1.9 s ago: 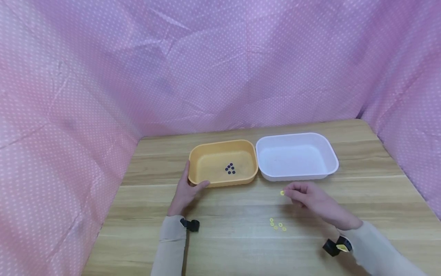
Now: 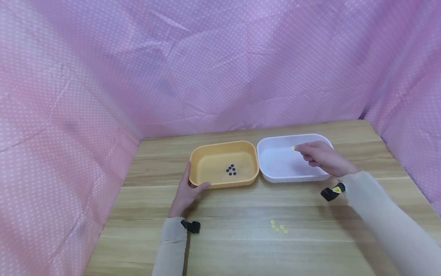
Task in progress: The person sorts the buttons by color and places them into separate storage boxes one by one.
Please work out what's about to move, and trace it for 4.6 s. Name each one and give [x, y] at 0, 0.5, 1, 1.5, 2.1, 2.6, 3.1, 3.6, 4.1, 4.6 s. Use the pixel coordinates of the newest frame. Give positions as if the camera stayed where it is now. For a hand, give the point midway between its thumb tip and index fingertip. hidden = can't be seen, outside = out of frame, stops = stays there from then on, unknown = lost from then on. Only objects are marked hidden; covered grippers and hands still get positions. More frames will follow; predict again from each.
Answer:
small yellow button: [293, 148] [287, 156] [287, 162] stops
right hand: [300, 153] [294, 160] [294, 163] [295, 163] [294, 161] [279, 213] [275, 223] [274, 224] [278, 224] [278, 223]

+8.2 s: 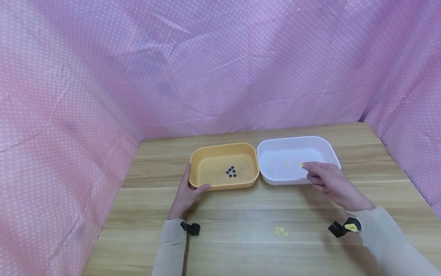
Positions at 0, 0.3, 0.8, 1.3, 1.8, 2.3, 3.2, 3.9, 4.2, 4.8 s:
small yellow button: [302, 165] [302, 162] [303, 159] [303, 156] [300, 161] [297, 165] [298, 169] stops
right hand: [306, 172] [311, 170] [310, 165] [308, 162] [304, 166] [306, 168] [303, 161] [281, 224] [280, 230] [279, 232]

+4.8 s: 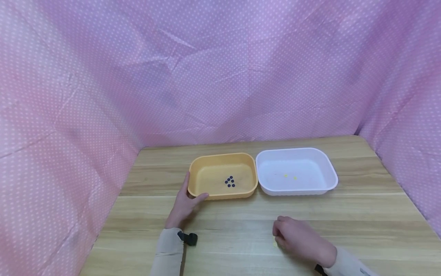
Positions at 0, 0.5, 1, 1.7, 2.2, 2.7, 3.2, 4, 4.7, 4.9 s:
small yellow button: hidden hidden hidden [278, 209] [289, 195] [294, 190] [298, 186] [298, 177] stops
right hand: [276, 241] [277, 241] [279, 238] [279, 213] [291, 200] [297, 196] [300, 190] [302, 184] [301, 181] [301, 185]

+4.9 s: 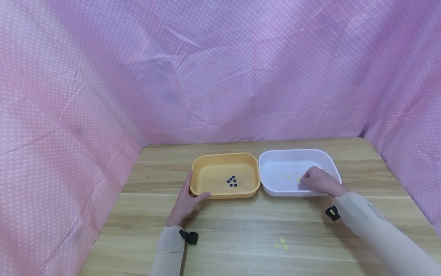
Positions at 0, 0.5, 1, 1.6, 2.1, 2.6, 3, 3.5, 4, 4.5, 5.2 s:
small yellow button: [282, 240] [282, 240] [282, 240] [282, 240] hidden hidden hidden hidden hidden [282, 230] [291, 201]
right hand: [304, 187] [305, 185] [311, 181] [294, 200] [281, 240] [281, 242] [285, 244] [286, 242] [287, 242] [284, 233] [293, 203]

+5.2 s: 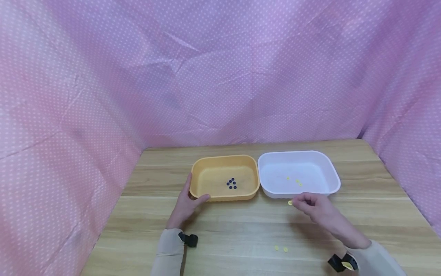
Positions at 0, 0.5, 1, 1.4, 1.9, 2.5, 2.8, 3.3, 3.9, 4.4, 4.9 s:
small yellow button: [290, 202] [296, 192] [301, 180] [302, 173] [300, 165] [292, 173] [292, 175] [296, 176] stops
right hand: [292, 204] [298, 196] [303, 185] [310, 180] [311, 172] [297, 176] [297, 178] [303, 178] [298, 183] [284, 241] [277, 251]

